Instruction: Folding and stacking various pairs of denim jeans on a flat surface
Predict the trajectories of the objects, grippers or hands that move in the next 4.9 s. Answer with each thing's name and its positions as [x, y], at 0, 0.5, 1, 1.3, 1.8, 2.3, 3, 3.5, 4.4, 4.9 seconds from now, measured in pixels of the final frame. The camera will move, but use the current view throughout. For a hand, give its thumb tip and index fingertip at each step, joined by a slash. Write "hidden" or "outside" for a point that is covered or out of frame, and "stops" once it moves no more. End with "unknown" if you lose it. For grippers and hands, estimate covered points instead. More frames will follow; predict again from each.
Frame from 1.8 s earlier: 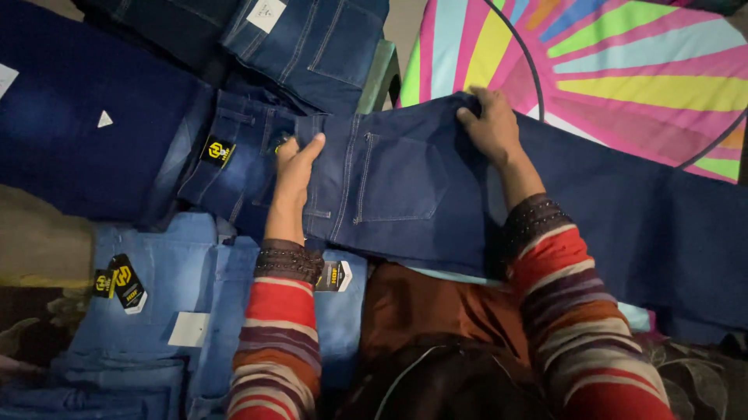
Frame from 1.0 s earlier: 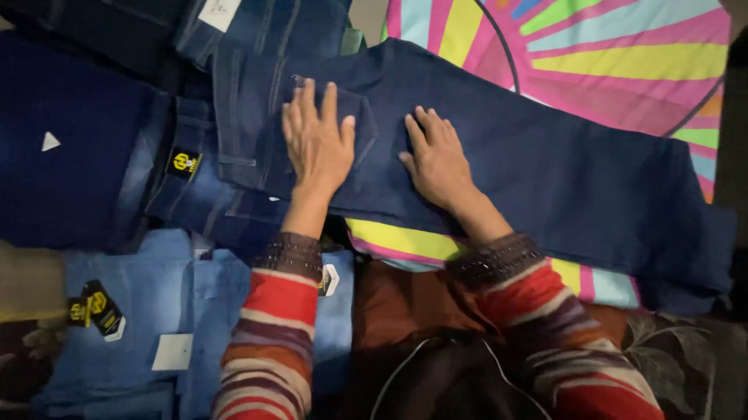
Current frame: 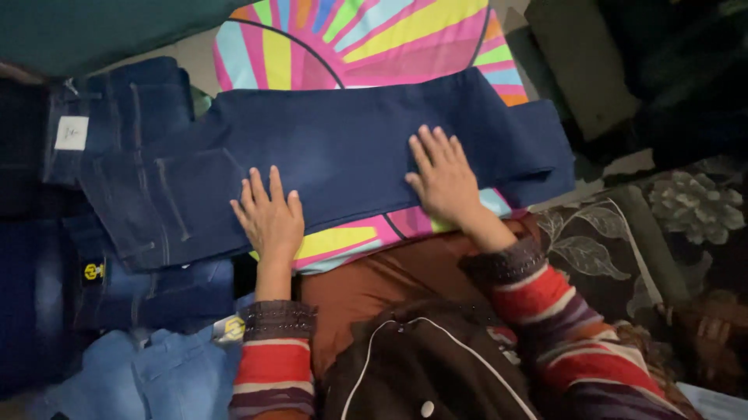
dark navy jeans with white label: [327, 161] [330, 162] [333, 162] [330, 165] [278, 171] [270, 175] [270, 174] [277, 173] [285, 172] [268, 173]
left hand: [295, 195]/[273, 169] [400, 210]/[385, 168] [428, 213]/[412, 164] [354, 176]/[377, 136] [265, 240]/[271, 205] [332, 157]/[320, 138] [328, 181]/[301, 153] [323, 193]/[301, 165] [340, 196]/[316, 167] [338, 199]/[318, 169]
right hand: [407, 175]/[410, 138] [420, 205]/[411, 169] [480, 174]/[460, 147] [429, 181]/[410, 142] [443, 181]/[426, 164] [340, 193]/[334, 155] [435, 150]/[450, 115] [475, 134]/[501, 125] [534, 107]/[552, 84] [404, 180]/[403, 161]

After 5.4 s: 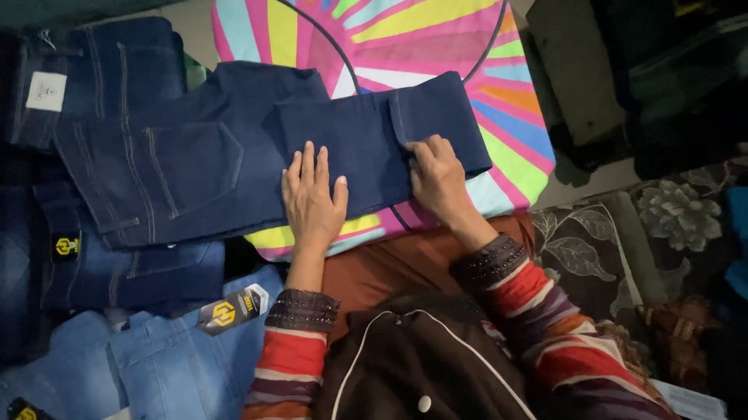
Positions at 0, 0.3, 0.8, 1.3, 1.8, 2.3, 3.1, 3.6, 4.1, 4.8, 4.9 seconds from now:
dark navy jeans with white label: [271, 152] [271, 150] [269, 148] [270, 150] [269, 155] [268, 153] [328, 147] [341, 148] [333, 152] [317, 148] [293, 148]
left hand: [343, 181]/[324, 149] [343, 181]/[325, 150] [343, 184]/[325, 151] [342, 181]/[323, 151] [338, 182]/[319, 151] [336, 181]/[321, 152] [389, 156]/[382, 120] [486, 133]/[478, 85] [500, 121]/[498, 75] [401, 159]/[393, 127] [402, 160]/[393, 129]
right hand: [413, 163]/[407, 147] [408, 158]/[402, 147] [420, 132]/[428, 89] [407, 151]/[415, 110] [392, 160]/[385, 142] [444, 126]/[462, 125] [544, 119]/[561, 100] [605, 120]/[623, 91] [579, 131]/[610, 104] [541, 113]/[576, 72] [488, 119]/[500, 90]

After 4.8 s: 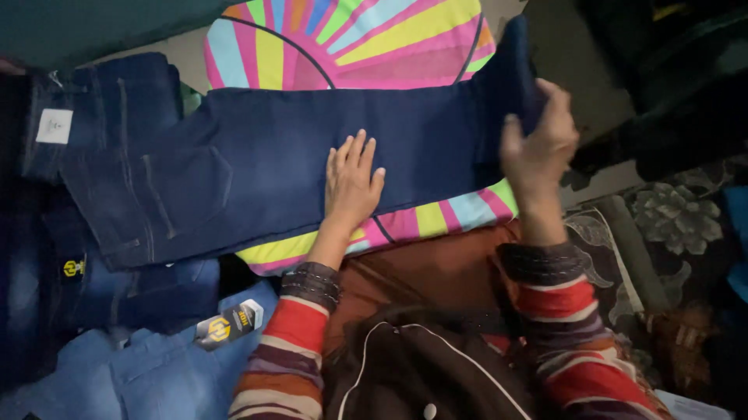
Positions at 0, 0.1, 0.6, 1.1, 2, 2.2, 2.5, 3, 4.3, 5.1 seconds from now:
dark navy jeans with white label: [298, 163] [275, 165] [266, 164] [265, 163] [272, 163] [273, 164] [268, 166] [276, 179] [323, 179] [323, 175]
left hand: [382, 171]/[373, 140] [383, 172]/[373, 143] [380, 169]/[373, 146] [386, 169]/[378, 141] [379, 175]/[380, 155] [379, 178]/[380, 157] [378, 183]/[378, 163] [344, 217]/[334, 192] [325, 224]/[319, 204] [334, 206]/[322, 176]
right hand: [510, 123]/[537, 83] [460, 130]/[466, 103] [399, 177]/[384, 155] [390, 186]/[386, 169] [381, 154]/[385, 117] [385, 166]/[382, 131] [390, 154]/[398, 117] [461, 144]/[484, 139] [496, 149]/[511, 135] [434, 181]/[430, 144]

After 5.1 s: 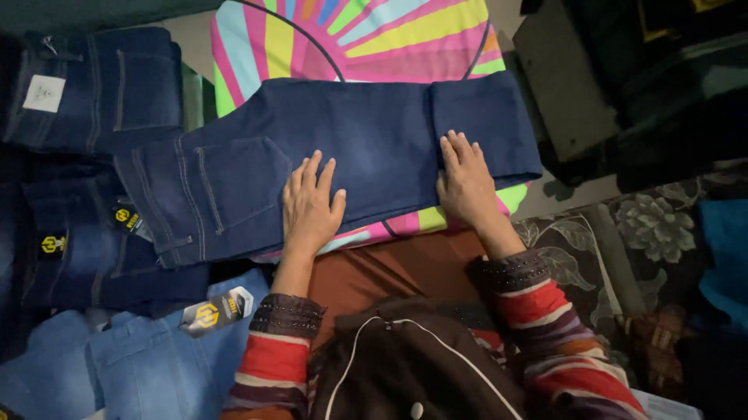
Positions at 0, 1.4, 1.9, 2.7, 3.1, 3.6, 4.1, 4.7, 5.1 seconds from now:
dark navy jeans with white label: [333, 161] [330, 160] [328, 161] [279, 172] [273, 171] [280, 172] [280, 179] [294, 181] [291, 183]
left hand: [342, 193]/[332, 162] [337, 197]/[326, 166] [338, 197]/[326, 169] [320, 186]/[316, 165] [320, 185]/[316, 166] [323, 189]/[318, 163] [370, 176]/[345, 138] [304, 144]/[272, 112] [200, 190]/[174, 161]
right hand: [443, 175]/[442, 138] [518, 124]/[520, 131] [474, 131]/[488, 91] [349, 186]/[326, 172] [334, 196]/[317, 189] [365, 142]/[368, 107] [375, 165]/[382, 119] [366, 178]/[358, 138] [365, 177]/[360, 141]

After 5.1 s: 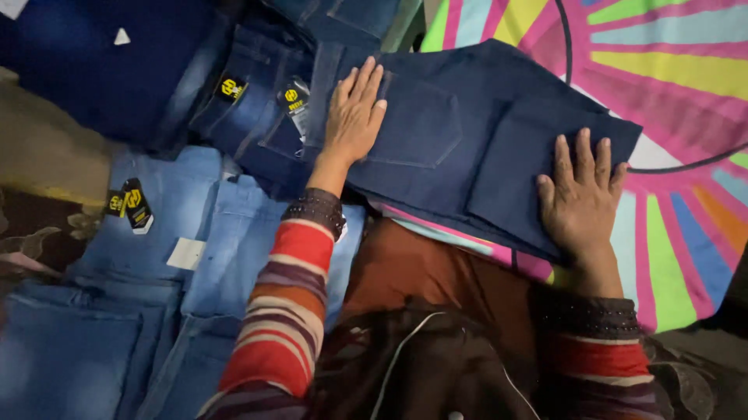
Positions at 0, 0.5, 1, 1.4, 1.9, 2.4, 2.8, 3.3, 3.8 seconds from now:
dark navy jeans with white label: [465, 142] [471, 138] [460, 133] [542, 159] [535, 160] [531, 160] [544, 157] [560, 164] [557, 167]
left hand: [382, 104]/[379, 67] [336, 116]/[319, 98] [340, 100]/[336, 79] [561, 127]/[561, 90] [499, 130]/[496, 110] [500, 99]/[480, 83] [499, 136]/[471, 78] [489, 213]/[491, 179] [549, 154]/[558, 102]
right hand: [541, 177]/[562, 139] [533, 181]/[562, 143] [542, 178]/[568, 142] [622, 173]/[633, 152] [590, 179]/[618, 161] [602, 194]/[632, 188] [623, 192]/[665, 139] [664, 152]/[724, 117] [563, 192]/[602, 155]

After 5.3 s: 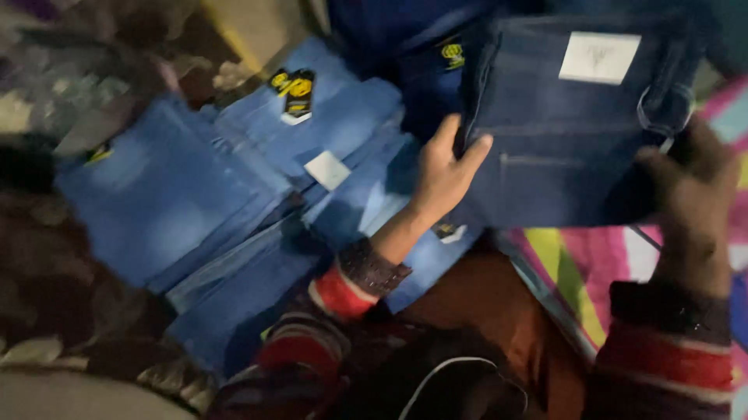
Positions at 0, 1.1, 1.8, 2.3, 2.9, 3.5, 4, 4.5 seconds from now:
dark navy jeans with white label: [579, 123] outside stops
light blue faded jeans: [380, 210] [379, 224] [365, 196] [470, 185] outside [734, 392] [714, 383] outside
left hand: [486, 143]/[477, 138] [388, 154]/[377, 135] [414, 264]/[393, 221] [611, 196]/[675, 130] [715, 159]/[695, 120] [690, 188]/[687, 177] [612, 237]/[613, 218] outside
right hand: [647, 165]/[663, 113] [465, 222]/[468, 200] [468, 265]/[499, 201] [608, 384]/[614, 363] outside outside outside outside

